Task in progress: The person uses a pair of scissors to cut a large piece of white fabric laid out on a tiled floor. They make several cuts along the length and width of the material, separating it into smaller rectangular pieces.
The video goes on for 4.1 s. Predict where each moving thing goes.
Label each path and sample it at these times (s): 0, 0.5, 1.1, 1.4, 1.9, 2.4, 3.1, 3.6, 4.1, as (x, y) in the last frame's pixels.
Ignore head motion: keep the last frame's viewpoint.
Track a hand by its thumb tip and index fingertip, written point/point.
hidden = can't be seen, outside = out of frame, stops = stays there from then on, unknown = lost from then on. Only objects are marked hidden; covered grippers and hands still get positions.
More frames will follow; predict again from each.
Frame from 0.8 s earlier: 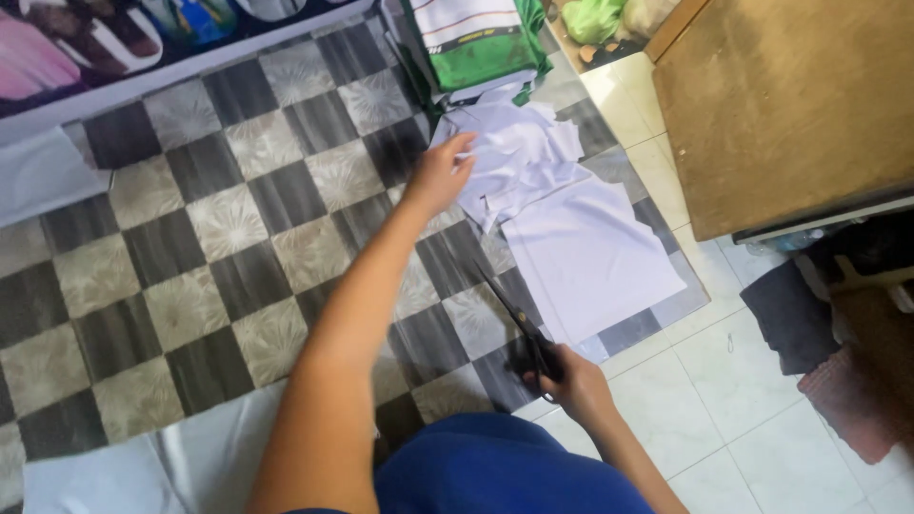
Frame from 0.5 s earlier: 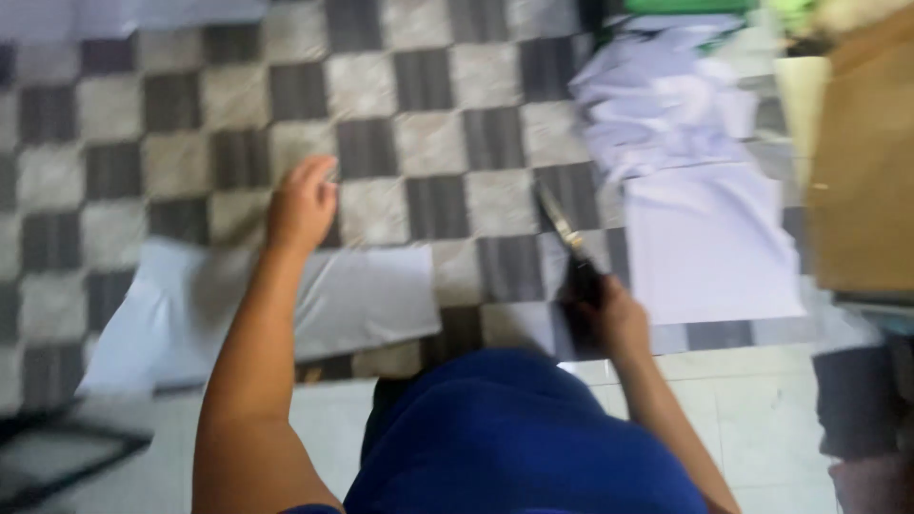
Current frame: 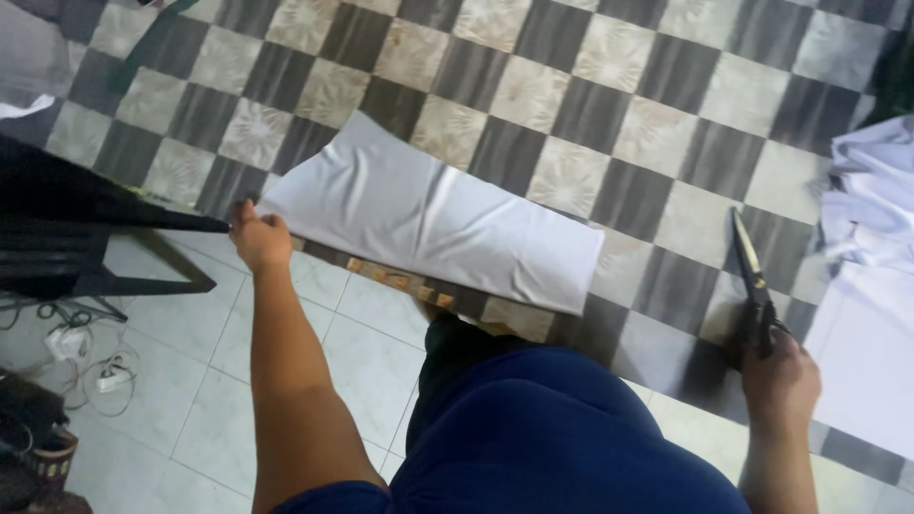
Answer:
tapered white fabric piece: (433, 221) (387, 217) (416, 215) (385, 196) (334, 194) (324, 187) (381, 184) (430, 167) (415, 197)
left hand: (267, 215)/(247, 200) (238, 192)/(216, 172) (536, 312)/(531, 310) (411, 214)/(413, 206) (253, 212)/(233, 196) (377, 269)/(356, 246) (308, 237)/(296, 235) (340, 91)/(343, 85) (327, 202)/(332, 199)
right hand: (757, 345)/(769, 330) (614, 296)/(625, 281) (613, 285)/(616, 265) (619, 278)/(620, 255) (613, 274)/(615, 255) (434, 240)/(424, 232) (419, 164)/(400, 161) (459, 116)/(451, 102) (424, 231)/(416, 226)

